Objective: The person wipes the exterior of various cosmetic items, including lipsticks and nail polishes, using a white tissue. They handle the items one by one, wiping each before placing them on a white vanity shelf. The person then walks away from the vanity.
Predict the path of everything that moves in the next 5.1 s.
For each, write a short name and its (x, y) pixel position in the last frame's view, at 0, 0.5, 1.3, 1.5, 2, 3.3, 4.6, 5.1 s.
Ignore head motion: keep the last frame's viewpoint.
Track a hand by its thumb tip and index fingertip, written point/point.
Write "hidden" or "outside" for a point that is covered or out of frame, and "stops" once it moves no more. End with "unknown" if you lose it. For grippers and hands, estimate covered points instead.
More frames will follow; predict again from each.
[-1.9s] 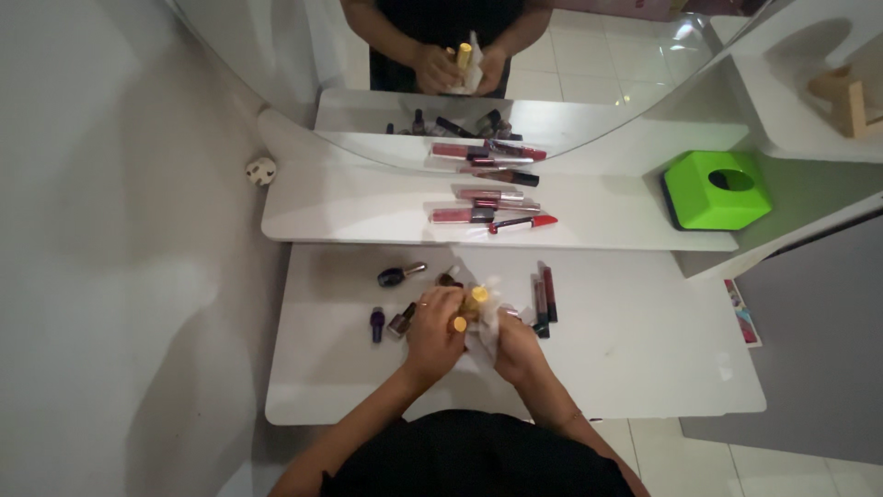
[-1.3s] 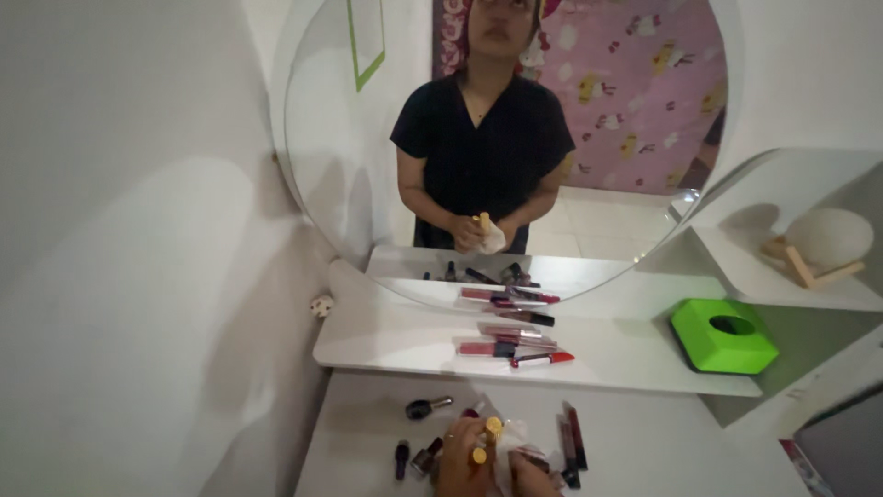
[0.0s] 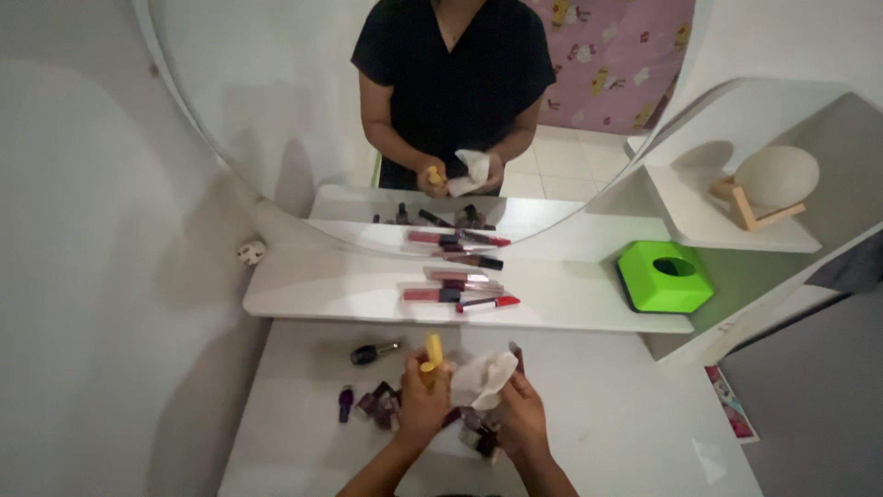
white tissue: (483, 380) (468, 406) (523, 369) (564, 372) (503, 374) (516, 365) (491, 350) (536, 350)
pair of gold-capped bottles: (432, 358) (460, 370) (398, 268) (395, 270) (384, 280) stops
pair of black-capped red lip glosses: (517, 356) (517, 356) (517, 356) (517, 356) (508, 353) (468, 344) (477, 360) (465, 339)
left hand: (449, 364)/(437, 352) (491, 425)/(470, 376) (398, 280)/(390, 253) (396, 285)/(387, 259) (383, 285)/(373, 271) (485, 383)/(476, 355) (492, 396)/(497, 393) (465, 337)/(477, 344)
right hand: (499, 378)/(492, 371) (479, 393)/(478, 378) (543, 360)/(527, 349) (575, 372)/(575, 365) (511, 386)/(527, 378) (526, 362)/(515, 365) (508, 367)/(502, 364) (537, 366)/(533, 354)

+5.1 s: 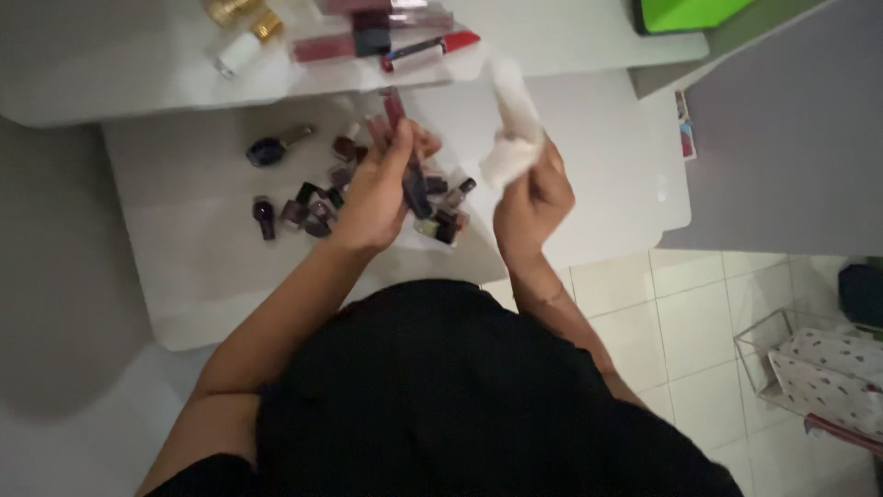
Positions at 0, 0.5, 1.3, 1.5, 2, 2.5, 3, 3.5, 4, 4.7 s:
white tissue: (512, 131) (444, 189) (451, 168) (470, 183) (516, 207) (566, 153) (583, 151) (567, 155) (532, 160) (525, 180)
pair of black-capped red lip glosses: (406, 155) (359, 130) (415, 151) (426, 155) (497, 171) (513, 151) (550, 46) (532, 34) (514, 22) (514, 22)
pair of brown and pink lip glosses: (408, 183) (408, 183) (408, 183) (408, 183) (408, 183) (408, 183) (408, 183) (408, 183) (434, 182) (429, 167)
left hand: (403, 125)/(423, 130) (330, 111)/(364, 113) (406, 130)/(433, 135) (416, 125)/(445, 130) (520, 181)/(508, 157) (518, 151)/(518, 128) (555, 82)/(554, 35) unknown
right hand: (512, 154)/(507, 139) (461, 180)/(451, 175) (471, 206)/(474, 215) (489, 206)/(486, 208) (524, 185)/(507, 189) (575, 174)/(564, 168) (594, 163)/(585, 151) (593, 163)/(582, 147) (560, 165)/(544, 149) (542, 188)/(532, 172)

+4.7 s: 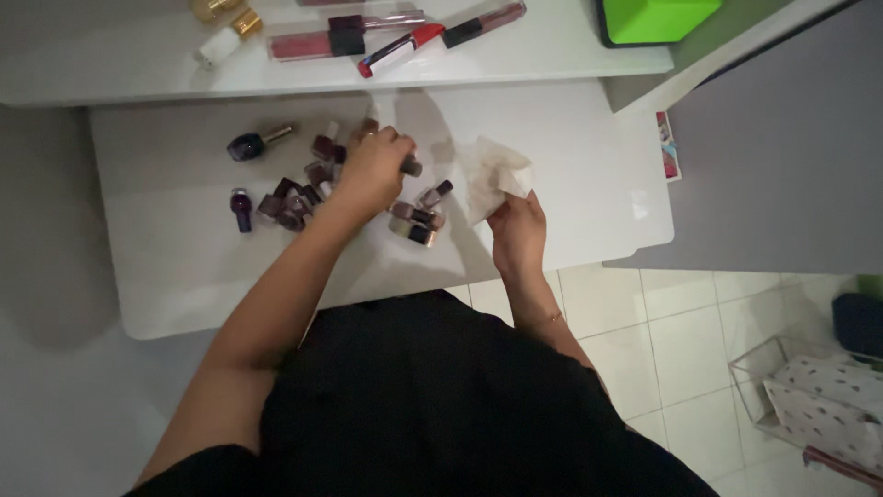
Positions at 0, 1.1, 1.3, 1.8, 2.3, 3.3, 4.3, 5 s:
white tissue: (494, 177) (450, 119) (384, 155) (378, 182) (410, 140) (374, 181) (399, 161) (354, 169)
pair of brown and pink lip glosses: (403, 163) (396, 163) (409, 152) (385, 137) (370, 137) (339, 137) (288, 135) (307, 126)
left hand: (400, 167)/(410, 155) (412, 195)/(412, 193) (406, 202)/(408, 180) (393, 189)/(396, 175) (412, 193)/(415, 170) (338, 139)/(376, 127) (335, 139)/(340, 135) (319, 131)/(348, 98)
right hand: (510, 184)/(501, 170) (453, 155)/(442, 135) (392, 200)/(377, 184) (408, 197)/(397, 197) (420, 171)/(414, 126) (410, 188)/(393, 174) (411, 164)/(402, 164) (375, 202)/(363, 184)

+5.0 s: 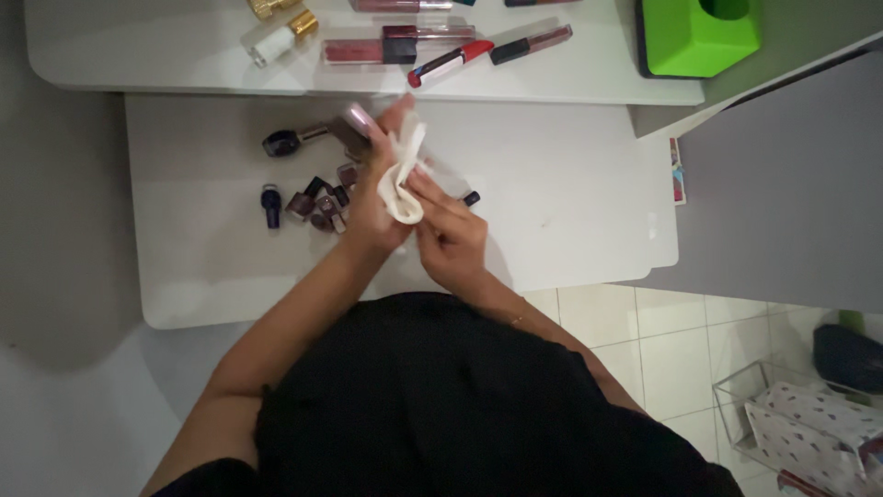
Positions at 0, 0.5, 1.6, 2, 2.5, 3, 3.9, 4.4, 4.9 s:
white tissue: (403, 177) (440, 222) (502, 203) (495, 182) (475, 159) (444, 190) (492, 165) (343, 224) (311, 233)
pair of brown and pink lip glosses: (359, 131) (420, 143) (477, 56) (500, 21) stops
maroon and black lipstick tube: (391, 225) (391, 225) (391, 225) (391, 225) (396, 216) (427, 180) (352, 190) (267, 153) (177, 150)
left hand: (374, 138)/(402, 106) (441, 137)/(446, 121) unknown
right hand: (419, 211)/(410, 193) (444, 195)/(435, 186) (521, 199)/(507, 195) (530, 175)/(495, 173) (510, 169)/(485, 159) (440, 221)/(431, 230) (460, 189)/(458, 184) (350, 237)/(342, 227) (318, 240)/(309, 226)

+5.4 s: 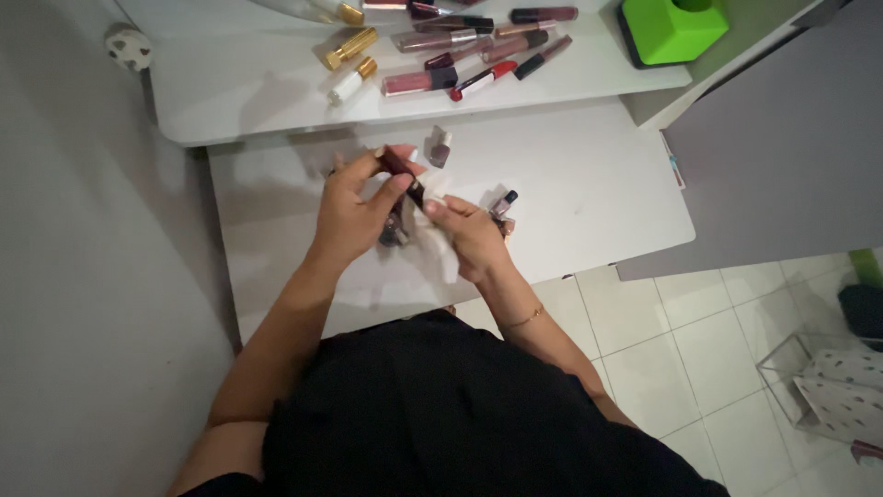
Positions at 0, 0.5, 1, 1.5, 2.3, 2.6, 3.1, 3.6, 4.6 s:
white tissue: (436, 235) (423, 168) (420, 165) (454, 195) (524, 160) (549, 152) (580, 136) (583, 130) (628, 170)
maroon and black lipstick tube: (408, 179) (386, 154) (389, 154) (432, 167) (466, 152) (482, 143) (533, 173) (574, 196) (580, 60)
left hand: (405, 176)/(405, 152) (406, 152)/(399, 159) (407, 155)/(393, 157) (422, 170)/(407, 155) (457, 160)/(447, 145) (484, 143)/(475, 121) (522, 164)/(540, 132) (573, 155)/(584, 164) (599, 61)/(611, 40)
right hand: (430, 205)/(423, 208) (428, 213)/(431, 205) (439, 209)/(438, 204) (484, 181)/(462, 175) (546, 155)/(516, 152) (589, 156)/(563, 163) (574, 212)/(570, 199) (612, 168)/(611, 157) (670, 175)/(655, 164)

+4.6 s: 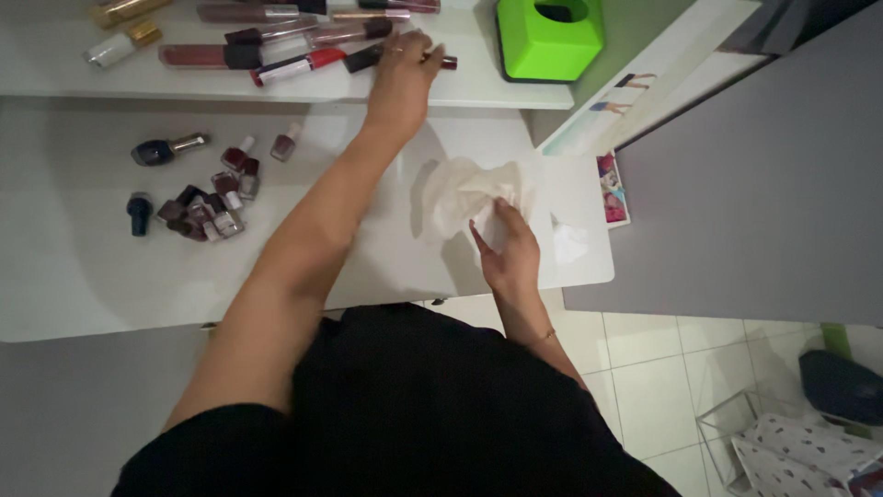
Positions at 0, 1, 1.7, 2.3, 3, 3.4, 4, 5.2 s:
white tissue: (469, 197) (423, 184) (359, 175) (256, 135) (244, 151) (288, 151) (278, 175) (334, 177)
mauve nail polish with black cap: hidden (345, 184) (323, 197) (260, 165) (185, 126) (244, 166) (170, 57) (162, 45)
left hand: (429, 66)/(441, 42) (345, 177)/(344, 168) (341, 212)/(330, 181) (239, 182)/(242, 167) (170, 137)/(174, 113) (229, 173)/(217, 146) (164, 66)/(132, 32) (288, 154)/(288, 135)
right hand: (510, 210)/(503, 195) (465, 192)/(455, 175) (357, 187)/(357, 171) (236, 185)/(242, 197) (243, 178)/(241, 167) (292, 159)/(287, 169) (305, 159)/(287, 158) (349, 184)/(338, 174)

